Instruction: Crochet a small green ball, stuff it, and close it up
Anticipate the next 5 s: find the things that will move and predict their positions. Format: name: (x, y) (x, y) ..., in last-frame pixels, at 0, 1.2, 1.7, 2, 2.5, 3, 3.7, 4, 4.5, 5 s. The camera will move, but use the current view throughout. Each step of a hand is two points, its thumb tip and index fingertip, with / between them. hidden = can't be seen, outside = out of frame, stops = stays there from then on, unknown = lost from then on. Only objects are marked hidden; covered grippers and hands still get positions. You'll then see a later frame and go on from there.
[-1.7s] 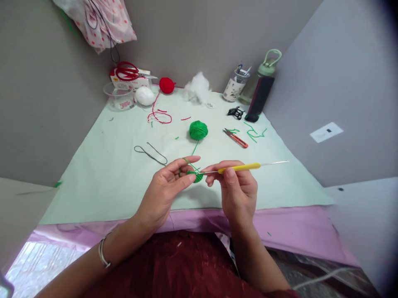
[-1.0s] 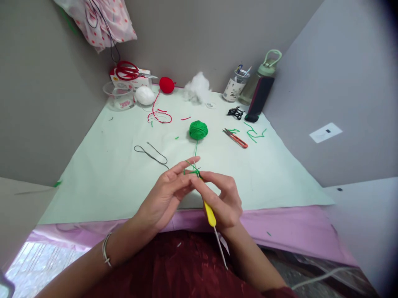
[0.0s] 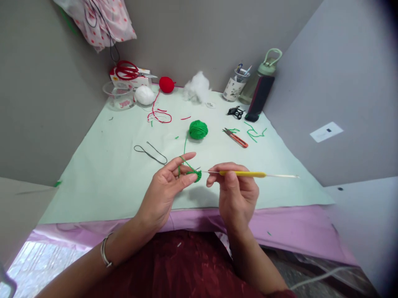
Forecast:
yellow-handled crochet hook: (245, 174) (250, 183) (248, 179) (243, 177) (244, 177) (243, 187) (240, 169) (236, 205) (236, 178) (238, 168)
left hand: (199, 172)/(195, 153) (199, 176)/(195, 151) (197, 170)/(198, 155) (201, 173)/(197, 153) (200, 175)/(194, 153) (199, 172)/(202, 161) (197, 175)/(197, 158) (199, 176)/(196, 158) (200, 175)/(196, 153) (197, 172)/(199, 157)
right hand: (229, 172)/(219, 170) (224, 179)/(212, 176) (224, 174)/(214, 172) (218, 173)/(208, 172) (222, 173)/(211, 174) (217, 176)/(209, 172) (223, 168)/(212, 172) (206, 186)/(197, 181) (213, 172)/(204, 171) (219, 166)/(209, 168)

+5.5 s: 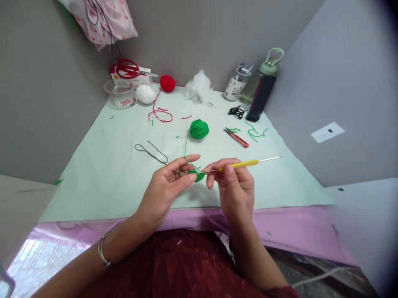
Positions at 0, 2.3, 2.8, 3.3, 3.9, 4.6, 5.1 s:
yellow-handled crochet hook: (241, 165) hidden hidden (192, 204) (208, 184) (232, 205) (260, 174)
small green crochet piece: (197, 175) hidden hidden (170, 177) (179, 168) (210, 165) (206, 170)
green yarn ball: (199, 129) (199, 129) (199, 129) (197, 128) (189, 103) stops
right hand: (226, 164)/(213, 169) (222, 123)/(219, 102) (190, 196)/(178, 170) (198, 138)/(192, 125) (189, 175)/(179, 136) (216, 176)/(210, 164) (231, 169)/(223, 168)

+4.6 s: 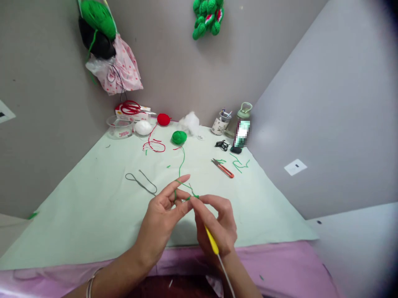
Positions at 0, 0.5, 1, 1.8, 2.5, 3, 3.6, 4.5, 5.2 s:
yellow-handled crochet hook: (212, 241) (234, 209) (203, 254) (208, 247) (225, 221) (224, 205) (233, 200) (234, 205) (220, 222)
left hand: (196, 196)/(189, 175) (193, 199)/(190, 182) (191, 203)/(187, 187) (197, 207)/(188, 182) (198, 203)/(195, 184) (198, 203)/(198, 188) (196, 200)/(197, 190) (195, 199)/(194, 183) (198, 202)/(194, 183)
right hand: (200, 210)/(192, 199) (212, 204)/(204, 203) (195, 220)/(186, 213) (198, 217)/(191, 208) (201, 207)/(195, 201) (205, 201)/(199, 200) (218, 199)/(208, 202) (215, 201)/(208, 201) (199, 206)/(191, 201)

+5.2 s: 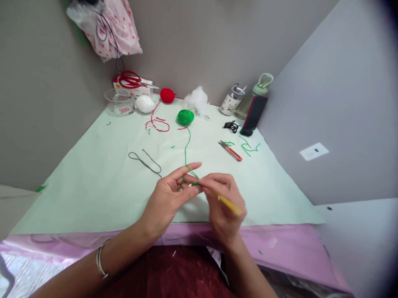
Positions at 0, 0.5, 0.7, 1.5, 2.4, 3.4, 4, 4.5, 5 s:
yellow-handled crochet hook: (229, 204) (244, 196) (246, 198) (246, 203) (252, 201) (240, 206) (247, 183) (210, 225) (232, 209)
small green crochet piece: (197, 184) (198, 183) (197, 182) (200, 186) (199, 186) (205, 189) (202, 189) (200, 186) (197, 184)
left hand: (205, 183)/(201, 163) (202, 180)/(199, 167) (201, 180)/(199, 169) (203, 182)/(199, 164) (202, 183)/(200, 182) (211, 184)/(201, 164) stops
right hand: (206, 187)/(198, 181) (219, 185)/(211, 183) (220, 187)/(213, 185) (220, 189)/(211, 186) (226, 189)/(217, 188) (215, 188)/(207, 184) (230, 182)/(219, 185) (203, 195)/(191, 190) (207, 190)/(200, 184)

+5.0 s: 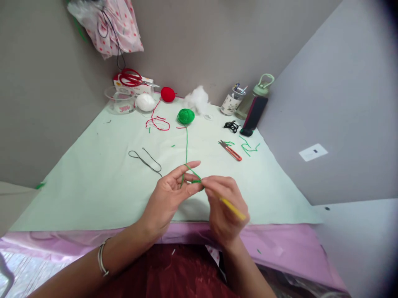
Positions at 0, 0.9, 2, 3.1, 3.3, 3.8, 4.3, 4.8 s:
yellow-handled crochet hook: (232, 208) (240, 180) (245, 192) (241, 195) (210, 216) (228, 201) (232, 175) (234, 177)
small green crochet piece: (198, 183) (200, 186) (193, 180) (197, 184) (190, 181) (199, 189) (206, 188) (203, 187)
left hand: (205, 181)/(200, 162) (201, 183)/(201, 169) (195, 175)/(195, 162) (205, 183)/(203, 164) (202, 178)/(200, 164) (202, 180)/(204, 169) (207, 191)/(206, 166) (208, 187)/(204, 164)
right hand: (207, 189)/(201, 183) (225, 178)/(214, 181) (221, 182)/(214, 182) (214, 185)/(206, 180) (203, 189)/(196, 184) (209, 185)/(203, 179) (223, 174)/(216, 177) (223, 176)/(215, 178)

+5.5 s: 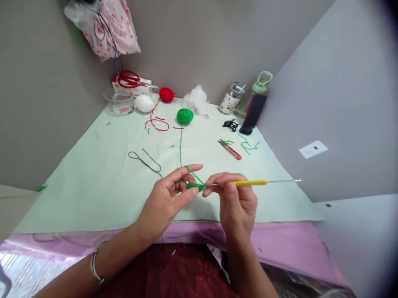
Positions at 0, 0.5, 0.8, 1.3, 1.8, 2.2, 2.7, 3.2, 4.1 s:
yellow-handled crochet hook: (246, 183) (241, 216) (248, 193) (227, 212) (237, 184) (239, 180) (240, 199) (244, 185) (240, 185)
right hand: (228, 181)/(216, 183) (209, 198)/(199, 192) (221, 186)/(213, 183) (206, 191)/(200, 186) (217, 179)/(209, 179) (223, 179)/(212, 181) (215, 190)/(205, 188) (222, 181)/(213, 180) (217, 181)/(209, 180)

